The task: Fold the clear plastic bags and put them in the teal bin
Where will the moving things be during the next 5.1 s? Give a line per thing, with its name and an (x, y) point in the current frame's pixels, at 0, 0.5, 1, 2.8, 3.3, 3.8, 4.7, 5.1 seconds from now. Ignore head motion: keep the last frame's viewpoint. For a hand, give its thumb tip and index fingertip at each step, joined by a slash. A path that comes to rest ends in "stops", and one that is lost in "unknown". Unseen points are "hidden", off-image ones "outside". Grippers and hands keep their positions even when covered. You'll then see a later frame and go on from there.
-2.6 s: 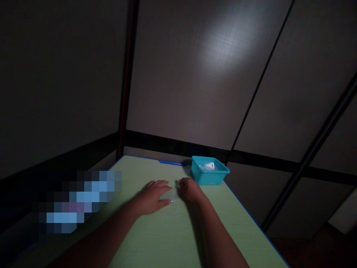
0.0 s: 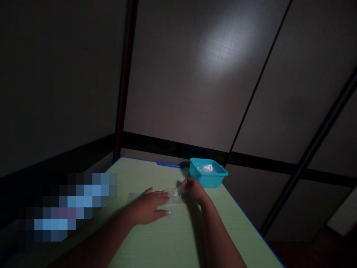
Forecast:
left hand: (168, 214)/(173, 199) (167, 210)/(171, 197) (168, 210)/(173, 195) (169, 208)/(175, 195) (168, 201)/(173, 191) (164, 201)/(170, 191) (163, 199)/(169, 191) (164, 200)/(168, 189)

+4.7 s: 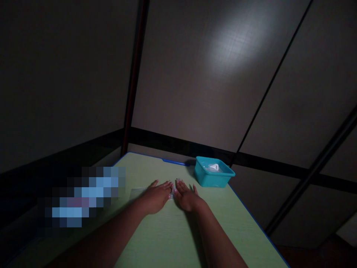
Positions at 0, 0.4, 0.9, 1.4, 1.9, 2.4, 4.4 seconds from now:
left hand: (169, 196)/(175, 188) (170, 196)/(174, 186) (172, 199)/(174, 187) (171, 199)/(174, 186) (161, 181)/(160, 177) (158, 183)/(152, 179) (164, 182)/(153, 192)
right hand: (174, 190)/(176, 181) (180, 189)/(184, 181) (172, 189)/(173, 180) unknown

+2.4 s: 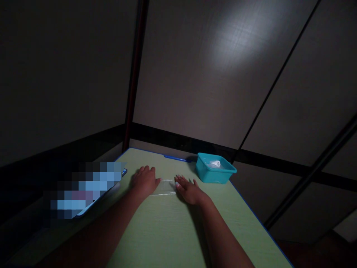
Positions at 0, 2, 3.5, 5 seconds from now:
left hand: (160, 178)/(154, 174) (166, 177)/(155, 186) (170, 166)/(168, 176) (165, 181)/(167, 176)
right hand: (177, 184)/(175, 178) (169, 191)/(174, 177) (147, 212)/(152, 191) (180, 186)/(181, 187)

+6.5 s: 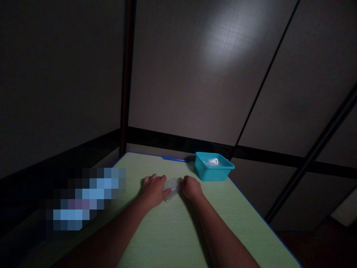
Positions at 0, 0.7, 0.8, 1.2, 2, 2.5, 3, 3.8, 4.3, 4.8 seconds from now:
clear plastic bag: (172, 188) (172, 187) (172, 186) (174, 186) (169, 191) (166, 191) (165, 192) hidden hidden hidden
left hand: (171, 189)/(167, 184) (172, 188)/(169, 181) (174, 191)/(174, 180) (172, 197)/(175, 183) (169, 184)/(168, 174) (163, 169)/(166, 165) (159, 166)/(163, 162) (183, 194)/(177, 178) (178, 202)/(171, 185) (174, 199)/(172, 185)
right hand: (183, 182)/(184, 184) (181, 183)/(184, 183) (181, 182)/(184, 182) (183, 175)/(183, 173) (176, 180)/(177, 170) (162, 193)/(164, 176) (168, 183)/(168, 169) (170, 196)/(168, 175) (170, 183)/(168, 173) (171, 184)/(168, 174)

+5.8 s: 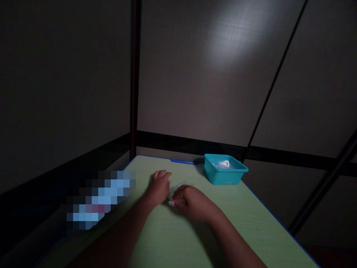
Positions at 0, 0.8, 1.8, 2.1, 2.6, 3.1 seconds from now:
clear plastic bag: (176, 191) (178, 189) (183, 184) (183, 187) (182, 194) (182, 197)
left hand: (168, 181)/(172, 174) (167, 173)/(169, 173) (180, 183)/(182, 185) (180, 187)/(181, 185) (178, 189)/(176, 187) (179, 209)/(175, 198)
right hand: (173, 201)/(173, 205) (163, 215)/(164, 198) (193, 169)/(188, 177) (191, 174)/(191, 175) (192, 184)/(190, 182) (190, 182)/(190, 173)

